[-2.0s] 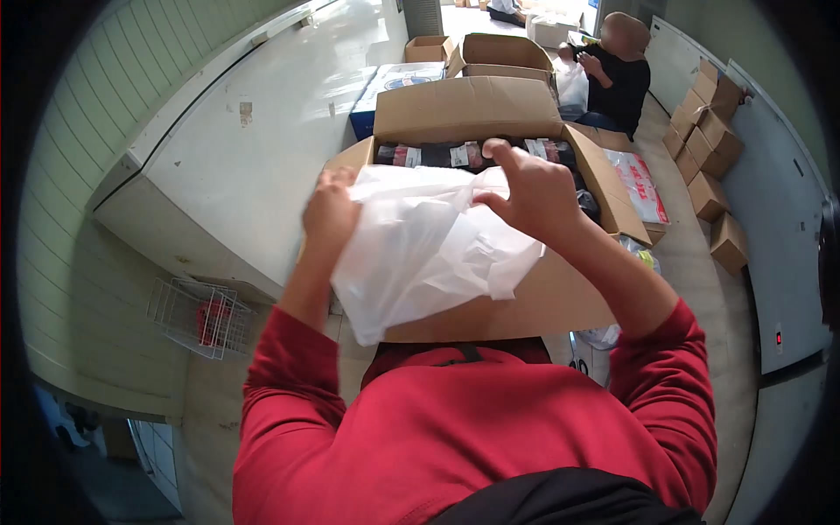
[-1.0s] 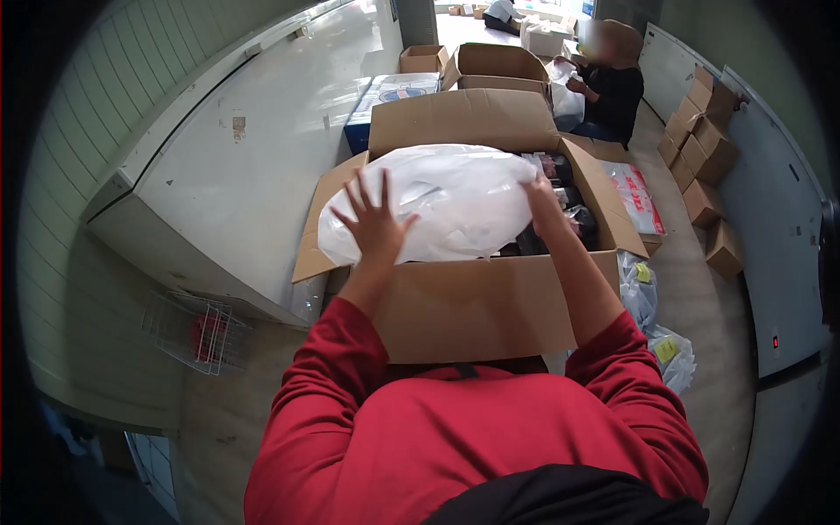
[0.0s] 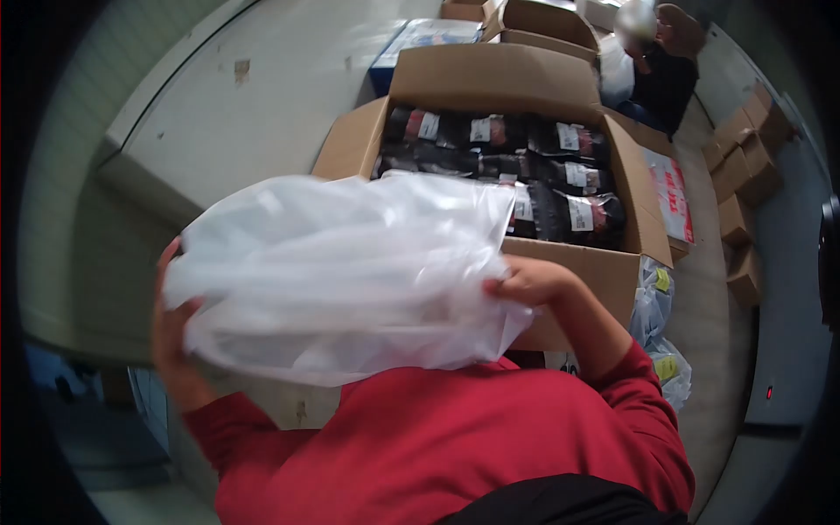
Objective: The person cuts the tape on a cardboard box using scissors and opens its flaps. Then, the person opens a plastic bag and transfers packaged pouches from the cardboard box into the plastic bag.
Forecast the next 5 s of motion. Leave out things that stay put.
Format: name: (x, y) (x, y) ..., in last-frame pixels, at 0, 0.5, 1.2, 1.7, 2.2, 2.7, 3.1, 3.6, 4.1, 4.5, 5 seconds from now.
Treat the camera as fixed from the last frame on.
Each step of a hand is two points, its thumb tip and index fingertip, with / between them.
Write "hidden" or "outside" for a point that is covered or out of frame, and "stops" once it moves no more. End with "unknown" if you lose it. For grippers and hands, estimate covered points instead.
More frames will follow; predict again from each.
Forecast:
white plastic bag: (348, 276) (284, 375) (262, 325) (305, 334) (353, 390) (370, 429) (366, 398) (371, 395) (372, 386) (370, 372) (354, 376)
left hand: (195, 295)/(183, 243) (174, 414)/(185, 400) (203, 338)/(228, 328) (325, 336)/(315, 327) (332, 363)/(309, 364) (411, 450)/(398, 434) (421, 421)/(417, 409) (346, 398)/(330, 387) (328, 423)/(301, 407) (310, 410)/(292, 406) (316, 427)/(303, 425)
right hand: (476, 289)/(465, 288) (365, 287)/(349, 260) (311, 348)/(279, 306) (350, 335)/(352, 337) (434, 428)/(410, 417) (372, 402)/(362, 370) (333, 358)/(342, 339) (249, 335)/(251, 326) (473, 349)/(462, 342) (577, 196)/(586, 189) (583, 193)/(587, 187)

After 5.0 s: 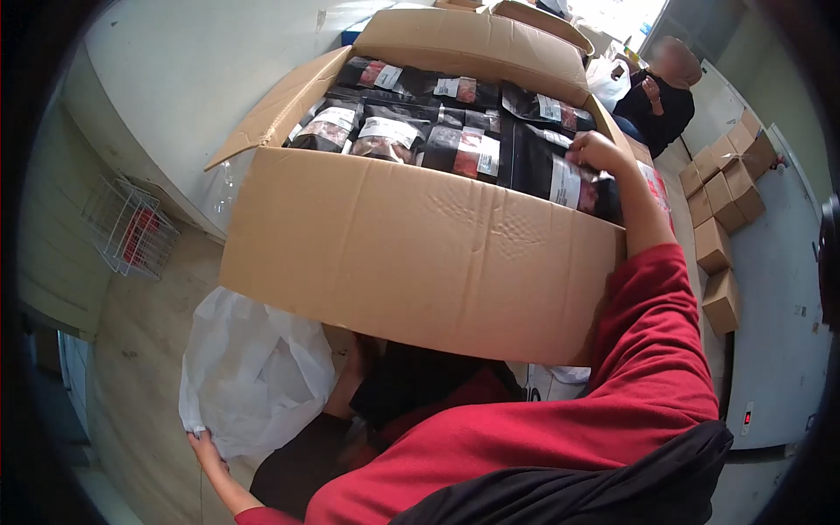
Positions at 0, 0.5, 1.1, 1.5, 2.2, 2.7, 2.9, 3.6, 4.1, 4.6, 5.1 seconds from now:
white plastic bag: (256, 374) (265, 371) (264, 371) (238, 407) (250, 375) (270, 361) (268, 354) (216, 380) (224, 388) stops
black pouch with white label: (564, 181) (347, 101) (281, 376) (270, 382) (237, 381) (275, 395) (265, 395) (218, 392) (223, 398) stops
black pouch with white label: (470, 152) (470, 152) (470, 152) (470, 152) (470, 152) (470, 152) (470, 152) (470, 152) (470, 152) (457, 91) (143, 318)
left hand: (203, 429)/(190, 424) (205, 428)/(205, 422) (221, 420)/(210, 418) (178, 441)/(174, 436) (241, 389)/(232, 375) (271, 401)/(251, 392) (266, 395)/(245, 381) (248, 413)/(220, 387) (275, 433)/(264, 417) (216, 424)/(202, 403) (144, 406)/(110, 366)
right hand: (567, 162)/(572, 156) (435, 40)/(433, 44) (266, 363)/(273, 368) (257, 368)/(261, 366) (248, 372)/(236, 365) (279, 363)/(263, 336) (276, 337)/(276, 319) (304, 481)/(269, 462) (522, 160)/(547, 173) (475, 69)/(477, 50) (70, 295)/(65, 273)

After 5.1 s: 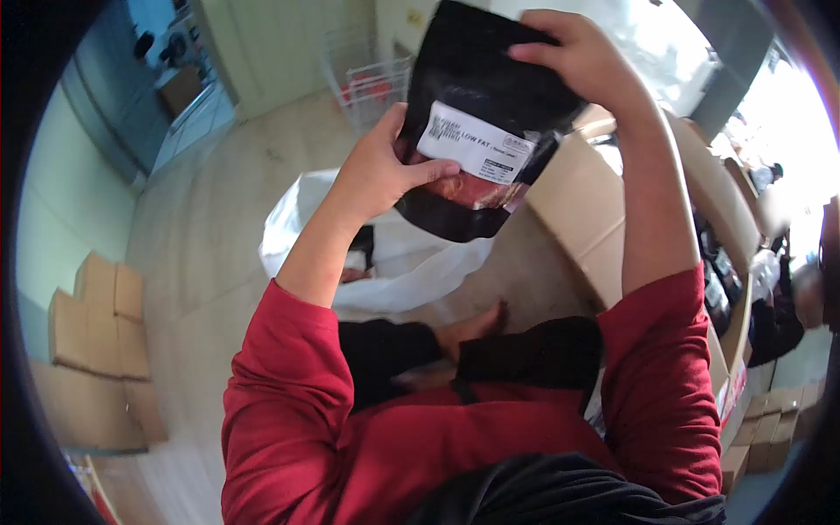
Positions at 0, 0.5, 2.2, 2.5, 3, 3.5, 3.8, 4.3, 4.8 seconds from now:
white plastic bag: (374, 249) (374, 249) (374, 249) (374, 249) (373, 247) (373, 260) (397, 247) (401, 256) (401, 256)
black pouch with white label: (483, 131) (377, 227) (382, 263) stops
black pouch with white label: hidden hidden (673, 225) (672, 137) (368, 248) (405, 260) (413, 244) (423, 241) (423, 241)
left hand: (457, 168)/(432, 116) (372, 242)/(360, 237) (436, 320)/(446, 298) (428, 317)/(443, 302) (435, 335)/(448, 316) (430, 285)/(431, 275) (412, 289)/(424, 275) (428, 285)/(429, 264) (441, 315)/(448, 295)
right hand: (519, 55)/(514, 41) (380, 173)/(384, 155) (660, 213)/(658, 210) (697, 172)/(698, 149) (403, 229)/(399, 232) (435, 262)/(439, 253) (458, 228)/(464, 226) (575, 19)/(569, 22) (612, 169)/(618, 187)

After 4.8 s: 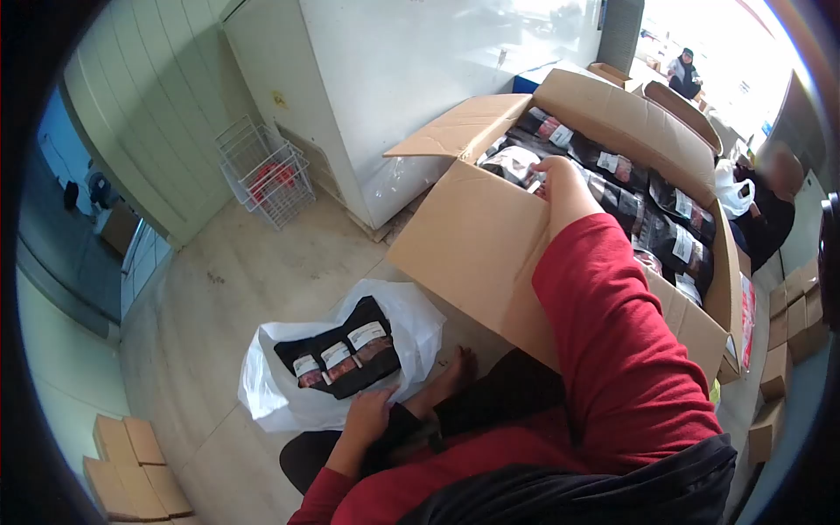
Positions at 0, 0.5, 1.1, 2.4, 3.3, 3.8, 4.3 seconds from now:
white plastic bag: (341, 357) (341, 357) (341, 357) (340, 351) (321, 345) stops
black pouch with white label: (521, 168) (530, 110) (349, 399) (389, 323) (350, 337) stops
left hand: (393, 405)/(393, 383) (382, 416)/(371, 386) (312, 399)/(330, 390) (386, 341)/(388, 320) (277, 317)/(256, 297) (363, 396)/(356, 372) (364, 422)/(352, 391)
right hand: (523, 168)/(538, 183) (557, 102)/(558, 108) (350, 364)/(351, 367) (385, 301)/(384, 291) (681, 229)/(688, 223) (681, 232)/(695, 255) (675, 232)/(673, 235)

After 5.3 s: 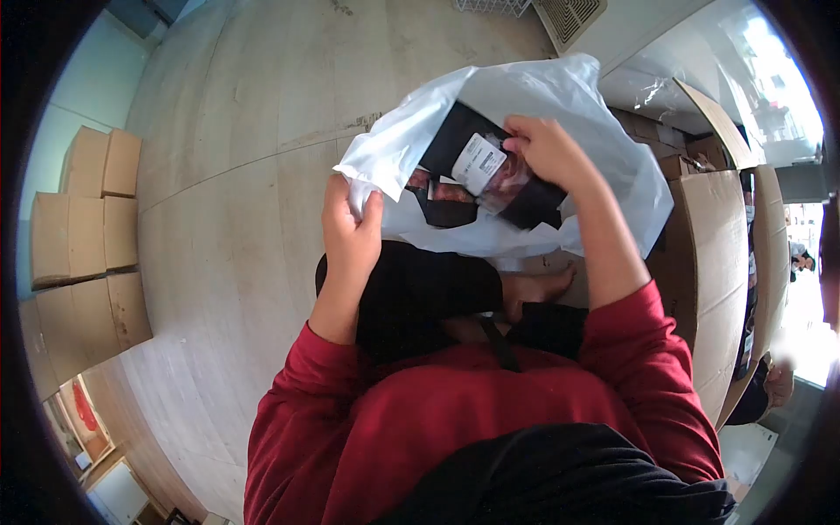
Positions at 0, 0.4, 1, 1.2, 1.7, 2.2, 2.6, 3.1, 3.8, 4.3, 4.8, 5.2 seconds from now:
white plastic bag: (499, 164) (495, 170) (503, 191) (520, 201) (525, 208) stops
black pouch with white label: (488, 168) (446, 197) (439, 179) (439, 169) (451, 172) (451, 172) (451, 172) (451, 172) hidden hidden hidden hidden
black pouch with white label: (735, 252) (735, 252) (735, 252) (735, 252) (735, 252) (735, 241) (787, 247) (543, 191) (455, 209) (446, 192) (470, 204) (427, 181)
black pouch with white label: (750, 342) (750, 342) (750, 342) (750, 342) (750, 342) (750, 342) (750, 342) (750, 342) (750, 342) (750, 342) (745, 325) (795, 245)
left hand: (375, 191)/(362, 169) (377, 187)/(366, 149) (402, 204)/(385, 172) (394, 195)/(353, 163) (447, 242)/(415, 213) (592, 305)/(615, 284) (590, 274)/(593, 260) (470, 162)/(529, 214) (447, 203)/(437, 182) (445, 222)/(434, 193) (503, 211)/(507, 180) (548, 175)/(547, 119)
right hand: (514, 137)/(515, 136) (392, 171)/(382, 146) (394, 180)/(427, 132) (404, 209)/(426, 190) (772, 226)/(770, 229) (729, 249)/(737, 240) (806, 271)/(812, 266) (623, 211)/(619, 189) (630, 416)/(624, 381) (744, 323)/(746, 301) (773, 320)/(774, 310) unknown

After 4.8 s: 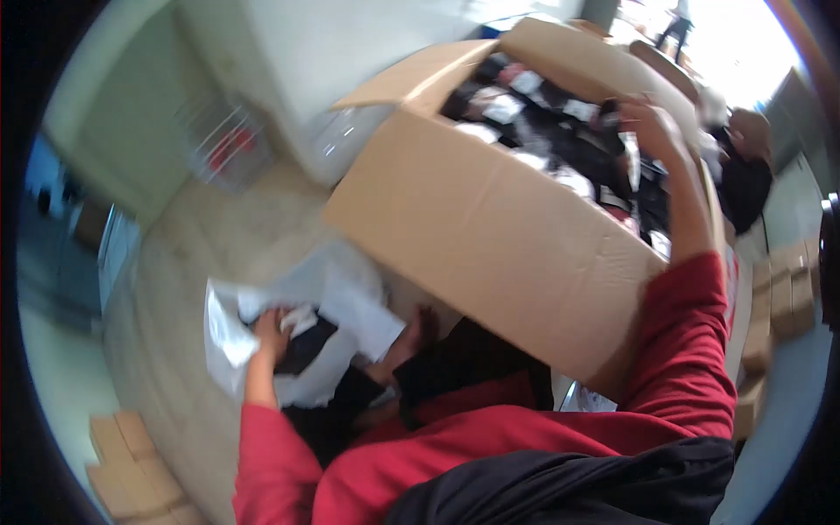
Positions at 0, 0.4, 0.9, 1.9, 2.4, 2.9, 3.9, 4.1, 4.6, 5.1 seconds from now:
white plastic bag: (302, 328) (302, 328) (302, 328) (302, 328) (302, 328) (302, 328) (266, 307) (250, 300) (270, 302) (270, 302)
black pouch with white label: (299, 331) (262, 339) (262, 339) (262, 339) (262, 339) hidden hidden hidden hidden hidden
black pouch with white label: (634, 160) (497, 50) (248, 328) (300, 334) (331, 298) stops
black pouch with white label: (580, 112) (580, 112) (580, 112) (580, 112) (579, 103) (371, 96) (334, 276) (339, 275) (328, 290) (316, 309)
left hand: (293, 327)/(284, 306) (252, 303)/(225, 278) (261, 350)/(249, 332) (323, 317)/(313, 295) (331, 350)/(317, 332) (245, 331)/(292, 323) (340, 280)/(313, 270) (352, 279)/(314, 263) (340, 284)/(326, 268) (278, 346)/(254, 319)
right hand: (632, 120)/(620, 113) outside (231, 310)/(228, 305) (613, 132)/(617, 123) (609, 106)/(606, 102) (478, 8)/outside (287, 224)/(275, 218) (270, 241)/(254, 233) (322, 198)/(304, 168) (652, 174)/(654, 149)

